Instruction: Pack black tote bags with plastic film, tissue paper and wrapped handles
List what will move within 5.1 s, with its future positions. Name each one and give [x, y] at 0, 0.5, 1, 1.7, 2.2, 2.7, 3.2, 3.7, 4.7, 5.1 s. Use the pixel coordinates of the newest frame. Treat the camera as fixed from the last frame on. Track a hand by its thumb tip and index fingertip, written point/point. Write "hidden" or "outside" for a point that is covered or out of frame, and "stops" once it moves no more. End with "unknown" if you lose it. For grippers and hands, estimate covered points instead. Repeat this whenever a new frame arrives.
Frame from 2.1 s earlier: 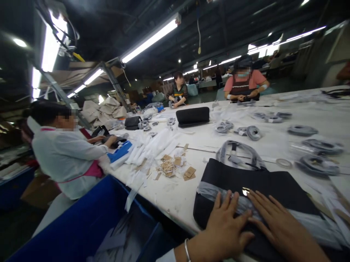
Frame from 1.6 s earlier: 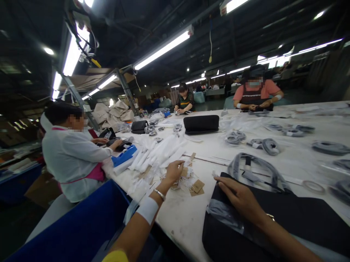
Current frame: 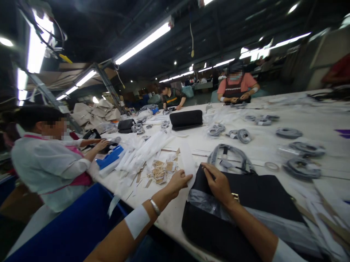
black tote bag with wrapped handles: [241, 211] [230, 187] [238, 197] [253, 208] [260, 217] [269, 217] [275, 221] [278, 226] [282, 229] [281, 241]
white tissue paper strip: [187, 160] [192, 161] [198, 153] [193, 174] [193, 182] [194, 191] [191, 201] [190, 202] [192, 194] hidden
right hand: [204, 171]/[199, 165] [192, 170]/[186, 168] [198, 152]/[196, 157] [195, 171]/[192, 170] [195, 177]/[195, 182] [196, 187]/[198, 192] [191, 191]/[195, 196] [194, 181]/[197, 185] [197, 185]/[192, 184] [195, 181]/[186, 177]

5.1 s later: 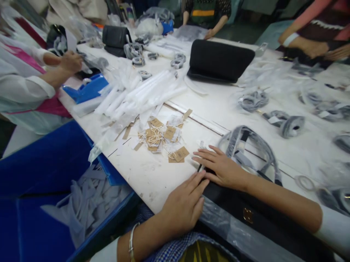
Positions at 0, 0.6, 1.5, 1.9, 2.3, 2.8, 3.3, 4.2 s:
black tote bag with wrapped handles: [249, 222] [222, 164] [222, 164] [222, 164] [222, 164] [196, 181] [191, 189] [186, 189]
white tissue paper strip: hidden hidden hidden [265, 78] outside outside outside outside
left hand: [204, 202]/[209, 181] [202, 191]/[204, 179] [207, 100]/[206, 95] [248, 84]/[257, 81] outside [314, 234]/[332, 226] outside outside
right hand: [204, 173]/[192, 162] [215, 199]/[208, 171] unknown

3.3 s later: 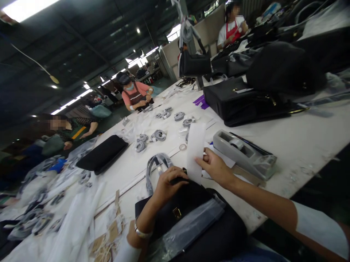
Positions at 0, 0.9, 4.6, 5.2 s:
black tote bag with wrapped handles: [186, 226] [185, 232] [181, 188] [186, 236]
white tissue paper strip: [195, 151] [195, 167] [197, 184] [202, 194]
left hand: [189, 182]/[188, 179] [191, 180]/[194, 177] [210, 210]/[202, 199] [206, 207]/[197, 198]
right hand: [195, 159]/[195, 154] [206, 193]/[206, 194] [215, 223]/[216, 219] [221, 215]/[215, 215]

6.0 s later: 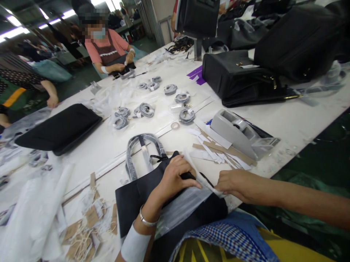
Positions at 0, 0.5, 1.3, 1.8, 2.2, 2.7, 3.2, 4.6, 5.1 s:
black tote bag with wrapped handles: [170, 207] [170, 207] [161, 203] [148, 211] [158, 214] [158, 220] [153, 228] [167, 229] [168, 215]
white tissue paper strip: [200, 177] [202, 182] [200, 204] [201, 204] [194, 189] [194, 202] hidden hidden hidden
left hand: [203, 188]/[194, 175] [193, 170]/[189, 166] [196, 219]/[180, 212] [194, 236]/[181, 236] [189, 209]/[168, 211] [192, 211]/[174, 204] [186, 169]/[183, 171] [157, 198]/[162, 189] [142, 170]/[138, 166]
right hand: [225, 191]/[221, 199] [224, 190]/[212, 192] [221, 197]/[208, 197] [191, 187]/[184, 193] [192, 174]/[186, 175] [192, 190]/[187, 186] [195, 214]/[182, 195] [133, 126]/[130, 126] [128, 144]/[128, 148]

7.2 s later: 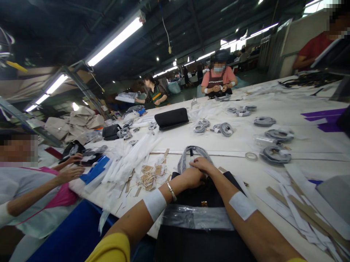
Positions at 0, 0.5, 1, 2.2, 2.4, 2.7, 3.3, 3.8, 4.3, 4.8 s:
black tote bag with wrapped handles: [202, 217] [202, 217] [202, 219] [209, 224] stops
left hand: [204, 185]/[204, 183] [182, 151]/[184, 159] [192, 152]/[190, 159] [205, 209]/[210, 210] [205, 213]/[211, 214] [205, 212]/[212, 214] [208, 217]/[209, 214] [212, 227]/[205, 231] [202, 212]/[206, 201] [207, 222]/[207, 201]
right hand: [190, 164]/[193, 165] [190, 165]/[187, 164] [200, 171]/[194, 169] [200, 179]/[193, 173] [199, 172]/[193, 168] [198, 170]/[193, 167] [196, 170]/[192, 166] [196, 169]/[192, 166] [198, 167]/[194, 162] [196, 164]/[192, 161]

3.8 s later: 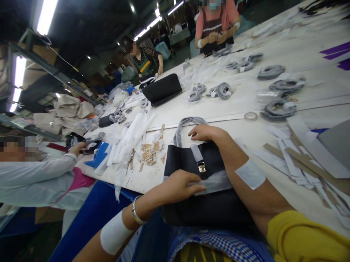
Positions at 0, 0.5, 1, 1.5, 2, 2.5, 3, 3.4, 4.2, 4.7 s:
black tote bag with wrapped handles: [207, 183] [207, 182] [205, 183] [202, 181] [202, 175] [199, 171] [196, 166] [196, 167] [198, 173] [198, 173]
left hand: [207, 188]/[201, 191] [198, 176]/[201, 166] [203, 183]/[203, 166] [199, 174]/[202, 163] [185, 129]/[182, 128] [181, 118]/[182, 122] [186, 102]/[183, 108] [179, 97]/[179, 104] [176, 98]/[177, 99] [183, 96]/[182, 99]
right hand: [192, 140]/[188, 137] [194, 137]/[190, 133] [191, 134]/[187, 132] [195, 123]/[193, 120] [199, 125]/[202, 119] [196, 120]/[204, 116] [198, 108]/[200, 104] [191, 112]/[193, 103] [197, 121]/[197, 120] [194, 110]/[195, 109]

